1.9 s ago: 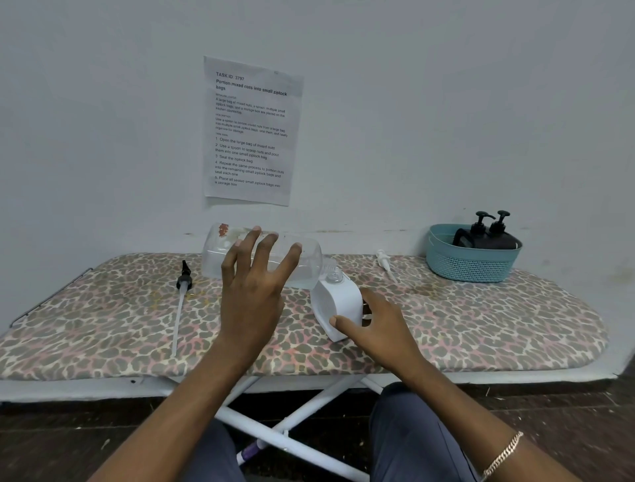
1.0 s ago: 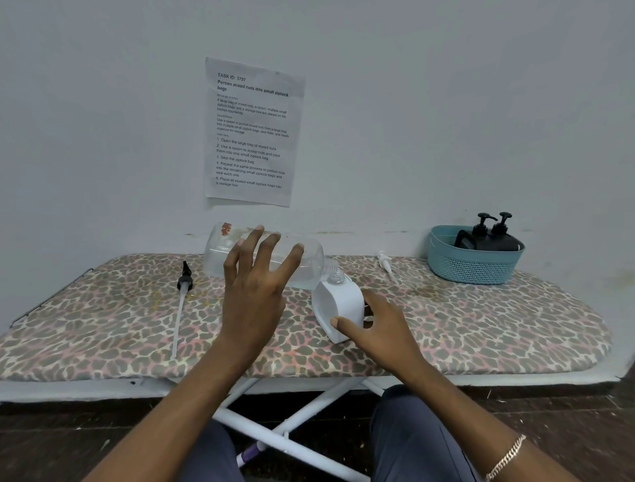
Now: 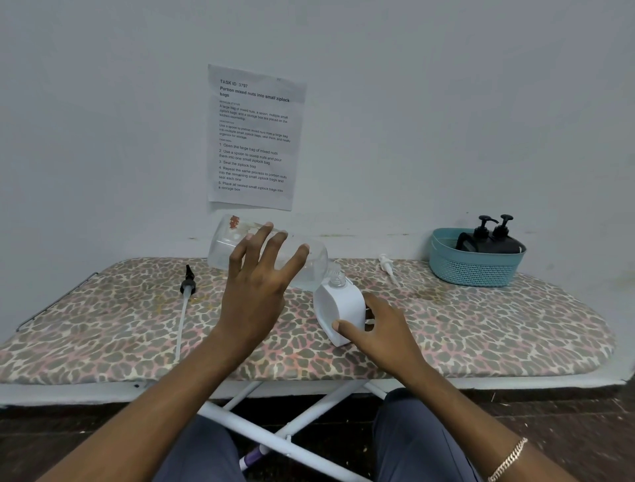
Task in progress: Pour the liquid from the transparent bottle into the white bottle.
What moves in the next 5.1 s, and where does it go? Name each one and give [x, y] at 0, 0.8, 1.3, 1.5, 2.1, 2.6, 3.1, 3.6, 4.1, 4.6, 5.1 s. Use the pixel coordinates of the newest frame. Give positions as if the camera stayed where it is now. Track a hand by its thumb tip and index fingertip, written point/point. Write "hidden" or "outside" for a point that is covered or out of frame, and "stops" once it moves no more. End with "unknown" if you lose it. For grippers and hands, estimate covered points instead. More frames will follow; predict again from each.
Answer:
transparent plastic bottle: [270, 255] [271, 253] [272, 251] [272, 251] [272, 251] [272, 250] [273, 247] [275, 245] [280, 241] [295, 230] [317, 216]
left hand: [251, 282]/[291, 245] [252, 278]/[292, 244] [251, 277]/[292, 243] [251, 278]/[293, 244] [252, 276]/[293, 244] [250, 275]/[293, 245] [249, 274]/[293, 245] [250, 269]/[294, 243] [252, 258]/[297, 240] [283, 234]/[313, 230] [314, 219]/[336, 226]

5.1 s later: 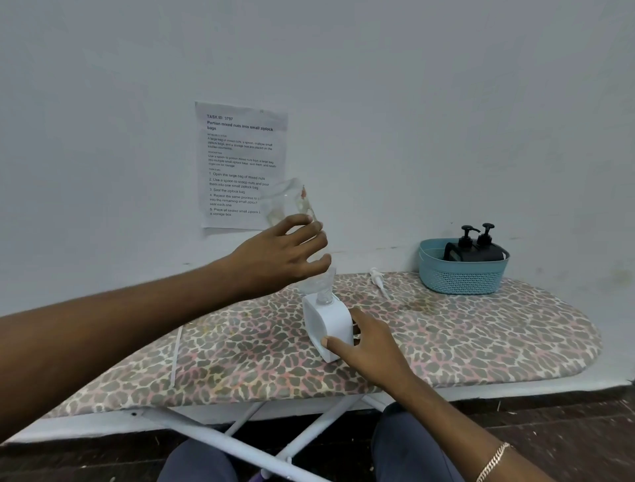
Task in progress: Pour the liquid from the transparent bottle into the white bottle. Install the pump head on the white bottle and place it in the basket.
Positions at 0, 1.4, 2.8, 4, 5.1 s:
transparent plastic bottle: [299, 238] [263, 276] [249, 298] stops
white dispenser bottle: [328, 326] [329, 326] [328, 325] [314, 325] [314, 324]
left hand: [295, 242]/[317, 247] [249, 296]/[282, 266] [272, 305]/[234, 283] [328, 335]/[301, 307] [318, 337]/[305, 310]
right hand: [326, 335]/[336, 311] [326, 334]/[336, 309] [327, 335]/[336, 310] [338, 341]/[328, 336] [367, 278]/[377, 274]

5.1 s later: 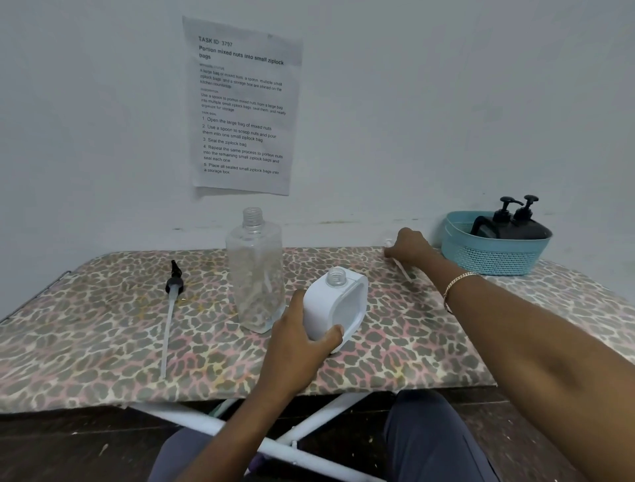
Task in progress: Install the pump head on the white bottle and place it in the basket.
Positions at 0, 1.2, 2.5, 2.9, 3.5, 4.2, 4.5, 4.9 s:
white pump head: [395, 252] [338, 250] [338, 266] stops
right hand: [385, 253]/[397, 249] [339, 260]/[333, 247] [338, 282]/[332, 265] [335, 278]/[327, 263] [332, 279]/[331, 271] [326, 279]/[336, 271] [333, 281]/[325, 266] [325, 281]/[329, 262]

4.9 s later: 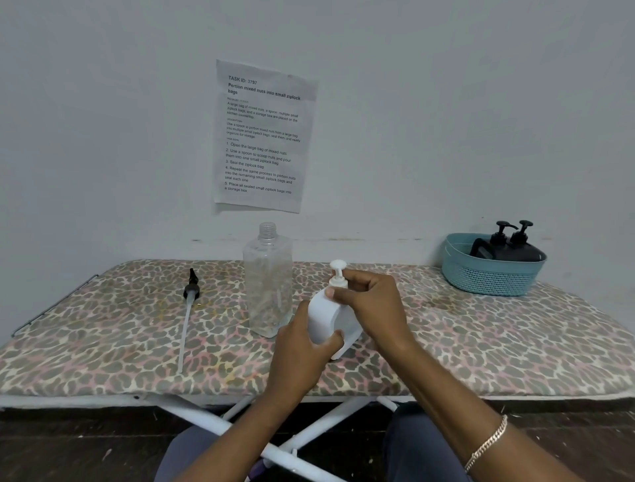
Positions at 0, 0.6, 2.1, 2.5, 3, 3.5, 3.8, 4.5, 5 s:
white dispenser bottle: [335, 322] [339, 321] [435, 246] [473, 221] [472, 239] [472, 251] stops
white pump head: [338, 275] [341, 277] [448, 205] [487, 185] [479, 208] [478, 230] stops
left hand: [341, 329]/[327, 297] [343, 329]/[321, 306] [426, 231]/[412, 235] [450, 222]/[456, 206] [458, 234]/[458, 223] [463, 244]/[460, 251] [461, 249]/[467, 251] [434, 247]/[429, 231] [360, 267]/[360, 247]
right hand: [330, 291]/[334, 274] [330, 303]/[330, 275] [441, 233]/[477, 236] [476, 205]/[498, 207] [464, 216]/[490, 217] [467, 242]/[483, 248] [474, 249]/[480, 252] [452, 247]/[457, 242] [382, 264]/[383, 257]

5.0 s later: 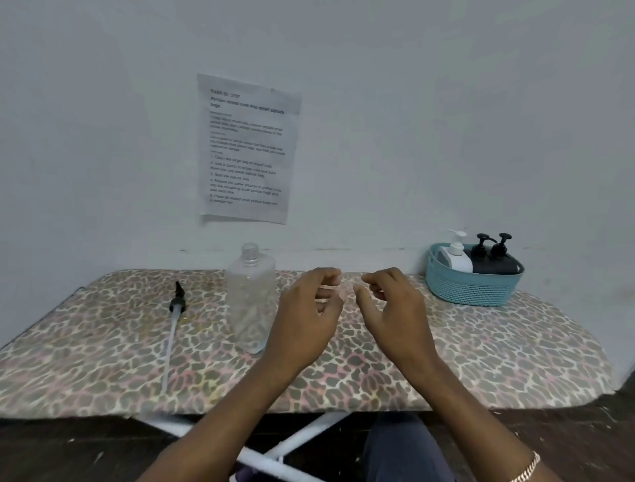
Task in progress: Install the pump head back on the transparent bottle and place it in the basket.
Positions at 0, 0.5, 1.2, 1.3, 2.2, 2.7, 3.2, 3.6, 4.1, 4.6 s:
black pump head with long tube: [177, 311] [177, 311] [168, 319] [173, 319] [166, 271] [176, 170] [217, 115] [229, 136] [247, 193] [248, 242]
left hand: [338, 291]/[338, 270] [214, 313]/[216, 300] [167, 341]/[142, 356] [172, 340]/[153, 354] [159, 329]/[156, 332] [188, 247]/[179, 249] [232, 205]/[223, 203] [242, 221]/[233, 217] [269, 251]/[237, 236] [265, 281]/[235, 253]
right hand: [359, 287]/[361, 280] [259, 280]/[260, 279] [159, 292]/[154, 293] [167, 298]/[165, 298] [165, 255]/[163, 250] [172, 157]/[181, 150] [208, 106]/[221, 110] [222, 130]/[240, 136] [235, 188]/[245, 188] [241, 245]/[244, 233]

